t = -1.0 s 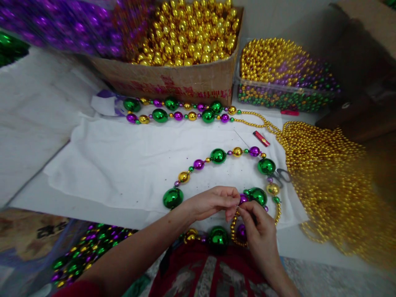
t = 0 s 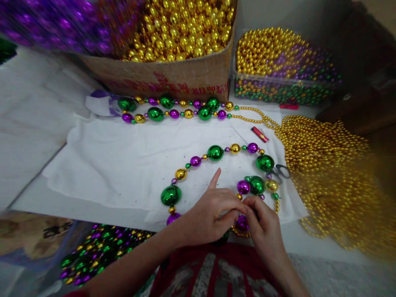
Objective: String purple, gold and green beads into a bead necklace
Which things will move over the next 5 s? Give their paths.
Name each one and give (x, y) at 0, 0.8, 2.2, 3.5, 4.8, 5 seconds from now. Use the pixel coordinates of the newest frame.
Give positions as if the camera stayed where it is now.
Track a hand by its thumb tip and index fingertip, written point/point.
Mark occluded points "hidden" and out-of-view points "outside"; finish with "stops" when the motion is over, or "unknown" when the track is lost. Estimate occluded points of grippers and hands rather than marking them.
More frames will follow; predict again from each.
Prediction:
left hand: (236, 212)/(250, 219) (230, 217)/(228, 221) (235, 204)/(237, 209) (237, 208)/(239, 204) (238, 208)/(237, 211) (242, 210)/(234, 215)
right hand: (245, 206)/(241, 211) (238, 216)/(234, 222) (243, 209)/(240, 215) (245, 204)/(243, 209) (241, 203)/(240, 208) (240, 205)/(239, 211)

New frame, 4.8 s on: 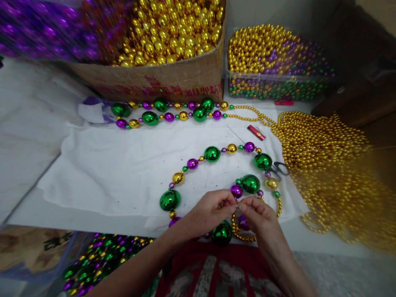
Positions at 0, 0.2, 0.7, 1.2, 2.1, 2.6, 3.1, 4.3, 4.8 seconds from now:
left hand: (238, 210)/(236, 212) (242, 212)/(234, 217) (239, 210)/(235, 211) (242, 204)/(236, 208) (239, 209)/(233, 213) (237, 220)/(231, 221) (231, 217)/(230, 221) (234, 217)/(232, 216) (210, 206)/(208, 213)
right hand: (240, 204)/(240, 210) (239, 206)/(238, 212) (250, 206)/(251, 214) (243, 221)/(239, 225) (240, 212)/(241, 216) (237, 219)/(233, 223) (236, 220)/(233, 223) (260, 218)/(258, 222) (275, 206)/(275, 212)

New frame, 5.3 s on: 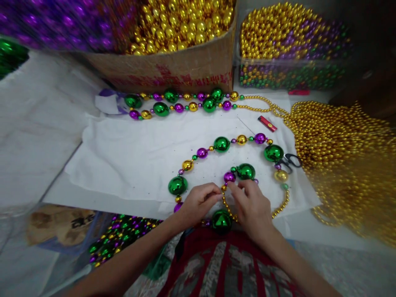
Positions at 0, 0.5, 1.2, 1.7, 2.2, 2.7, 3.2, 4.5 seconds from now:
left hand: (221, 196)/(220, 200) (216, 192)/(215, 198) (223, 179)/(221, 187) (226, 181)/(220, 188) (229, 176)/(229, 182) (253, 201)/(256, 202) (247, 189)/(247, 193) (242, 187)/(253, 185)
right hand: (237, 193)/(229, 183) (257, 210)/(260, 217) (244, 208)/(240, 214) (256, 212)/(247, 214) (257, 205)/(253, 211) (260, 189)/(256, 196) (250, 192)/(244, 185) (259, 183)/(254, 180)

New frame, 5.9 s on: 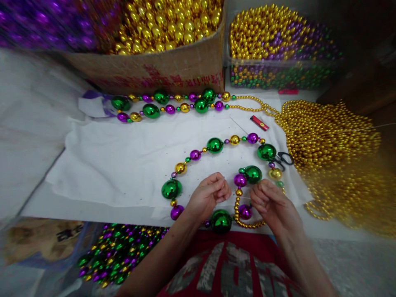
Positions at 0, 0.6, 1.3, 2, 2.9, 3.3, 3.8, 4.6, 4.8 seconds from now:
purple, gold and green bead necklace: (223, 183) (222, 185) (228, 190) (232, 190) (231, 181) (239, 183) (231, 184) stops
black-handled scissors: (278, 158) (278, 158) (278, 158) (273, 151) (315, 221) (312, 219) (308, 228) (306, 253) (304, 254)
left hand: (225, 180)/(219, 188) (250, 189)/(249, 194) (280, 211)/(275, 211) (258, 208)/(238, 210) (318, 216)/(307, 217) (294, 202)/(286, 210) (294, 206)/(287, 205) (297, 216)/(290, 214) (298, 216)/(291, 215)
right hand: (262, 186)/(268, 196) (247, 196)/(245, 194) (303, 184)/(292, 199) (283, 158)/(275, 155) (321, 235)/(305, 212) (309, 231)/(300, 212) (304, 239)/(301, 219) (306, 268)/(291, 250) (297, 263)/(291, 247)

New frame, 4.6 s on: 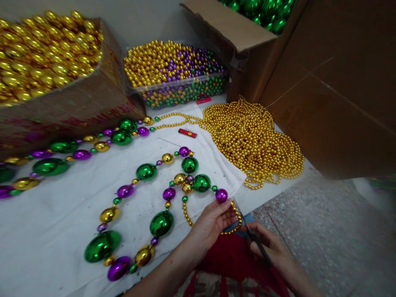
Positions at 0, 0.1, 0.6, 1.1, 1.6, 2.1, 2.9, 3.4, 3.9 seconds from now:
purple, gold and green bead necklace: (165, 209) (165, 208) (166, 208) (166, 209) (166, 209) (159, 211) (153, 215) (155, 213) (159, 217)
black-handled scissors: (249, 230) (249, 231) (248, 230) (247, 231) (251, 228) (230, 186) (222, 171) stops
left hand: (232, 202)/(231, 203) (232, 203)/(231, 204) (233, 204)/(231, 206) (231, 204)/(231, 207) (230, 205)/(230, 208) (218, 210)/(220, 209) (213, 220)/(216, 216) (213, 218)/(217, 213) (219, 217)/(222, 214)
right hand: (249, 244)/(242, 234) (245, 244)/(242, 231) (244, 246)/(242, 229) (242, 246)/(241, 227) (247, 242)/(246, 225) (235, 195)/(232, 186) (242, 200)/(232, 196) (294, 241)/(288, 236) (183, 136)/(185, 138)

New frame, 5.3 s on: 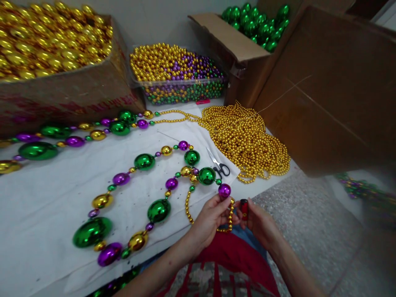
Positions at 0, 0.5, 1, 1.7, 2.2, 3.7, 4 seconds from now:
red lighter with a yellow mark: (244, 210) (243, 213) (242, 211) (240, 213) (239, 211) (240, 212) (237, 214)
right hand: (250, 200)/(239, 211) (248, 202)/(239, 216) (246, 201)/(238, 208) (241, 203)/(240, 207) (243, 204)/(237, 210) (243, 205)/(242, 206) (239, 206)/(238, 212)

